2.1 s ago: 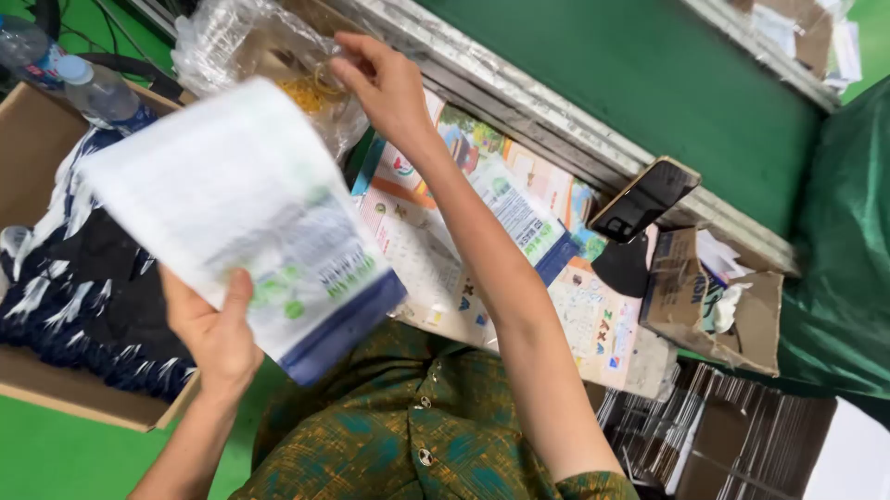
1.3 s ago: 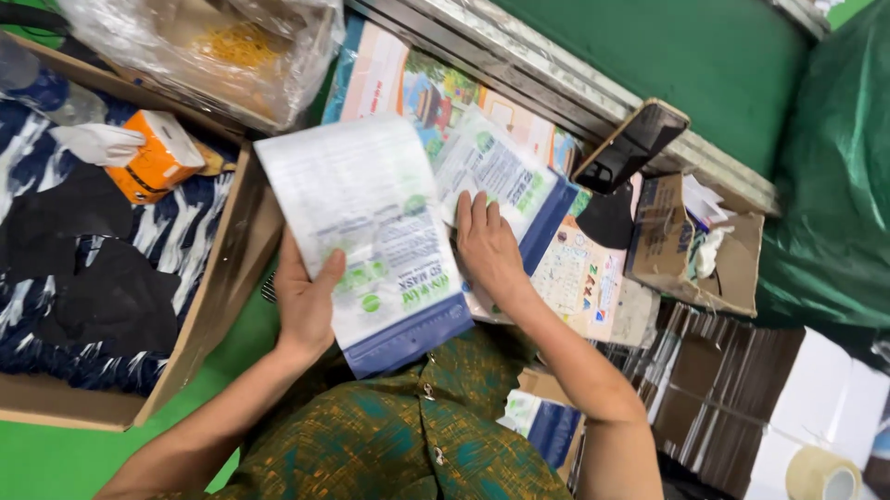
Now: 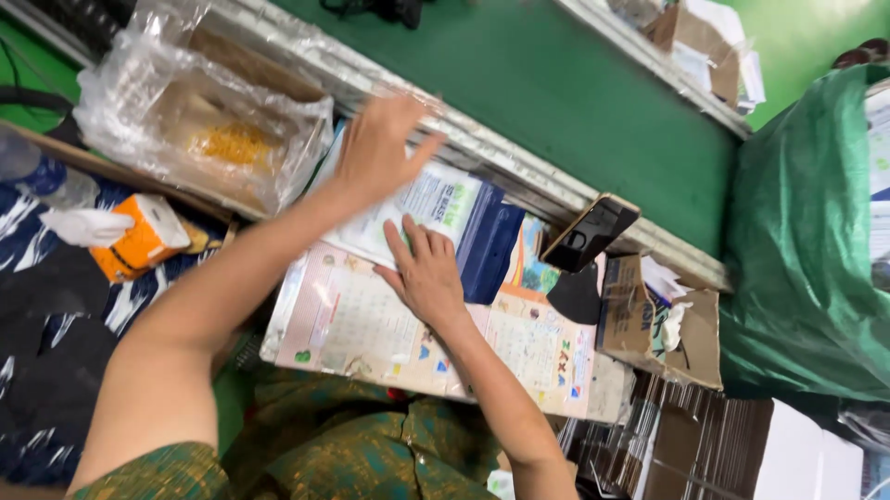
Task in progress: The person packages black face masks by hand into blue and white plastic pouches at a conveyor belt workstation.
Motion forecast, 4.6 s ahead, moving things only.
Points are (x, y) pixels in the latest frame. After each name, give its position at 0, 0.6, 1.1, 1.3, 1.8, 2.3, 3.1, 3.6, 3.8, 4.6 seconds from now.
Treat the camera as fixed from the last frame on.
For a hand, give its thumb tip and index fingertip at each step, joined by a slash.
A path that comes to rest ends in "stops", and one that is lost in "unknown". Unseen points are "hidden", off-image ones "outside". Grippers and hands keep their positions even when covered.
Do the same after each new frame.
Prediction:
blue and white plastic pouch: (428, 222) (430, 208) (430, 208) (430, 208) (430, 208) (430, 208) (430, 208) (430, 208) (414, 209) (421, 227)
bunch of black face masks: (378, 10) (378, 10) outside outside (566, 261) (605, 373) (529, 375) (537, 366) (570, 353) (555, 319)
left hand: (434, 141)/(427, 116) (408, 15)/outside outside outside (515, 250)/(530, 221) (503, 408)/(522, 333) (501, 382)/(533, 320) (532, 341)/(546, 321) (484, 229)/(472, 213) (482, 262)/(478, 260)
right hand: (377, 269)/(389, 225) (388, 282)/(396, 258) (401, 286)/(403, 278) (410, 287)/(413, 282) (555, 258)/(568, 219) (599, 388)/(622, 377) (497, 384)/(521, 349) (483, 369)/(495, 360) (537, 356)/(555, 338) (520, 318)/(527, 295)

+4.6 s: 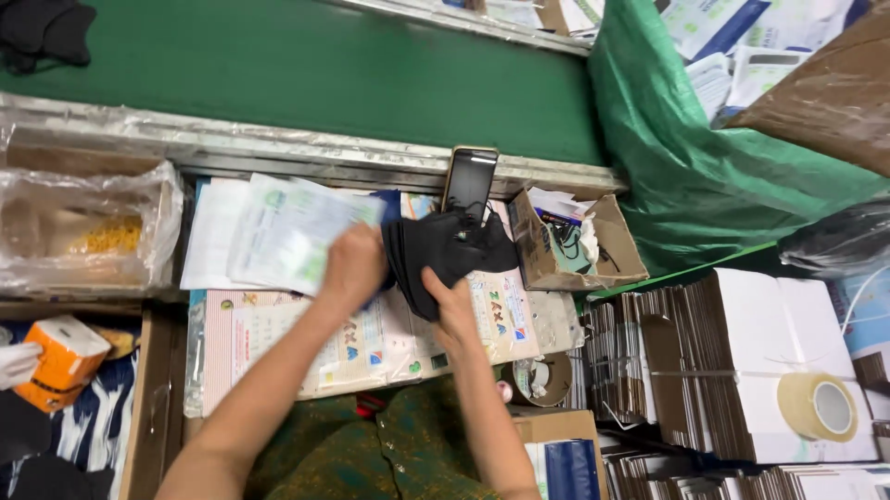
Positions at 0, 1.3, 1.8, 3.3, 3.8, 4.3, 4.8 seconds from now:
blue and white plastic pouch: (309, 239) (437, 280) (454, 264) hidden hidden hidden hidden
bunch of black face masks: (44, 33) (44, 33) (44, 33) (430, 235) (513, 273) (471, 314) (481, 330)
left hand: (375, 243)/(372, 243) (451, 282)/(453, 254) (464, 254)/(453, 248) (413, 223)/(411, 198) (452, 344)/(444, 284) (467, 344)/(454, 284) (466, 345)/(463, 270)
right hand: (424, 272)/(429, 252) (465, 284)/(456, 266) (477, 256)/(485, 256) (433, 238)/(441, 200) (526, 280)/(548, 263) (466, 339)/(498, 274) (477, 343)/(483, 311)

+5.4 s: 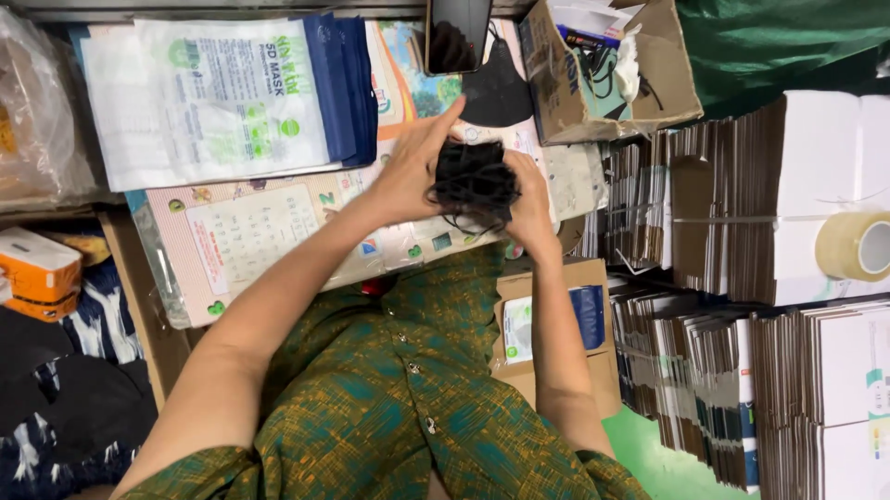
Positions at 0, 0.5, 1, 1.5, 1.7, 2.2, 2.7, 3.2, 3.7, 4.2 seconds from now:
blue and white plastic pouch: (246, 97) (246, 97) (239, 95) (205, 86) (217, 80) (227, 90) (223, 96) (248, 85) (287, 66) (408, 166)
bunch of black face masks: (474, 181) (474, 219) (460, 134) (456, 135) (456, 129) (418, 146) (406, 141) (438, 129) (355, 179) hidden
left hand: (470, 199)/(458, 98) (464, 225)/(508, 179) (333, 76)/(304, 65) (290, 65)/(278, 62) (300, 62)/(274, 51) (311, 70)/(291, 66) (301, 79)/(298, 82) (305, 74)/(295, 55) (372, 118)/(339, 2) (437, 176)/(431, 116)
right hand: (471, 197)/(493, 155) (458, 205)/(483, 128) (445, 157)/(461, 118) (434, 152)/(452, 112) (426, 149)/(437, 118) (396, 160)/(407, 125) (392, 160)/(399, 123) (416, 139)/(425, 109) (403, 141)/(400, 102) (442, 171)/(448, 141)

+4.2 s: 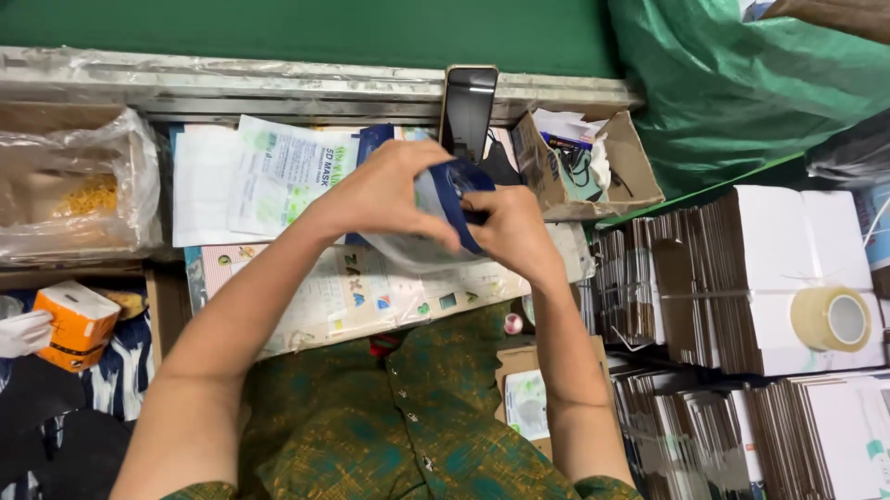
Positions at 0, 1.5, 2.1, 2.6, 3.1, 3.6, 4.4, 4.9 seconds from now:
stack of blue and white pouches: (275, 185) (275, 185) (255, 184) stops
blue and white plastic pouch: (428, 219) outside hidden hidden hidden hidden hidden hidden
blue and white plastic pouch: (306, 181) (306, 181) (276, 172) (268, 175) stops
bunch of black face masks: hidden hidden hidden outside outside (385, 204) (425, 228) (441, 231)
left hand: (454, 221)/(450, 178) (322, 96)/(293, 39) (341, 249)/(332, 188) (280, 110)/(234, 60) outside (362, 188)/(375, 183) (392, 228)/(410, 222) (381, 222)/(407, 204)
right hand: (455, 223)/(460, 201) outside (358, 197)/(376, 156) (390, 188)/(397, 157) (406, 188)/(404, 171) (394, 165)/(384, 82) (442, 228)/(468, 184) (455, 232)/(466, 200)

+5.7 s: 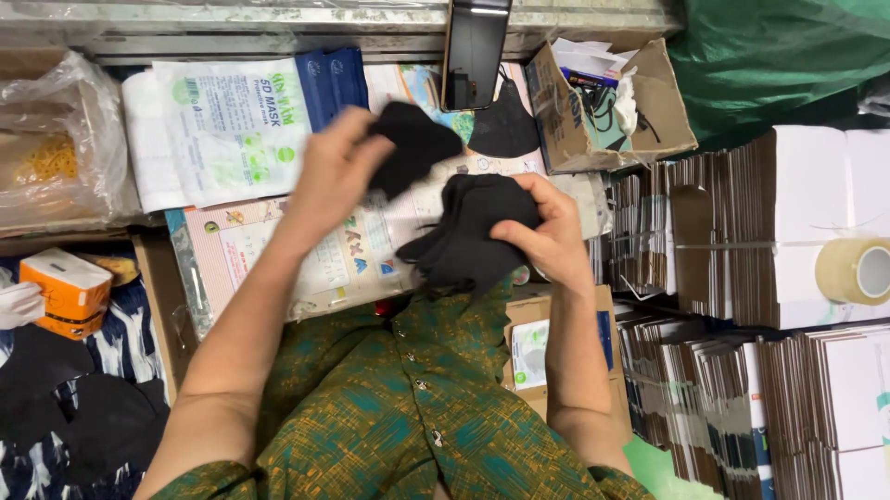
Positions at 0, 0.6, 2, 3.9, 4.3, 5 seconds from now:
bunch of black face masks: (473, 233) (519, 172) (447, 211) (417, 187) (424, 187) (440, 180)
left hand: (384, 144)/(379, 134) (409, 210)/(406, 179) (447, 224)/(451, 190) (384, 177)/(410, 162) (384, 170)/(416, 167) (393, 163)/(419, 160)
right hand: (487, 219)/(496, 188) (528, 179)/(562, 148) (438, 242)/(460, 156) (475, 199)/(463, 168) (426, 227)/(459, 162) (463, 201)/(460, 176)

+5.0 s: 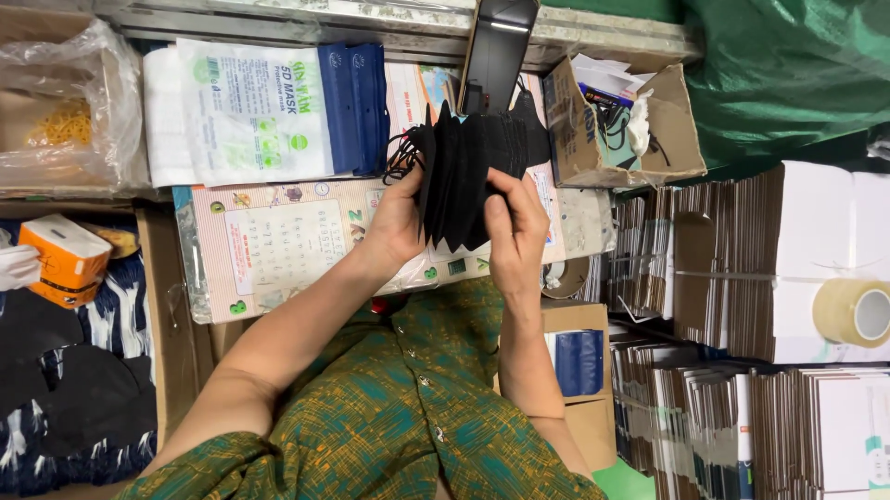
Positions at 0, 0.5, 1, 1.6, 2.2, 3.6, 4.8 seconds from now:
blue and white plastic pouch: (271, 112) (271, 112) (271, 112) (271, 112) (271, 112) (385, 126) (491, 169)
bunch of black face masks: (466, 178) (479, 174) (683, 171) (463, 184) (467, 250) (460, 153) hidden
single black face mask: hidden hidden (514, 143) (536, 130) stops
left hand: (418, 160)/(444, 159) (434, 162)/(452, 154) (497, 139)/(481, 100) (459, 208)/(455, 168) (448, 245)/(473, 235) (426, 140)/(425, 69) (519, 159)/(518, 149)
right hand: (490, 197)/(489, 173) (511, 189)/(525, 166) (666, 204)/(744, 214) (483, 211)/(566, 153) (456, 234)/(476, 167) (460, 172)/(479, 140) (531, 159)/(536, 160)

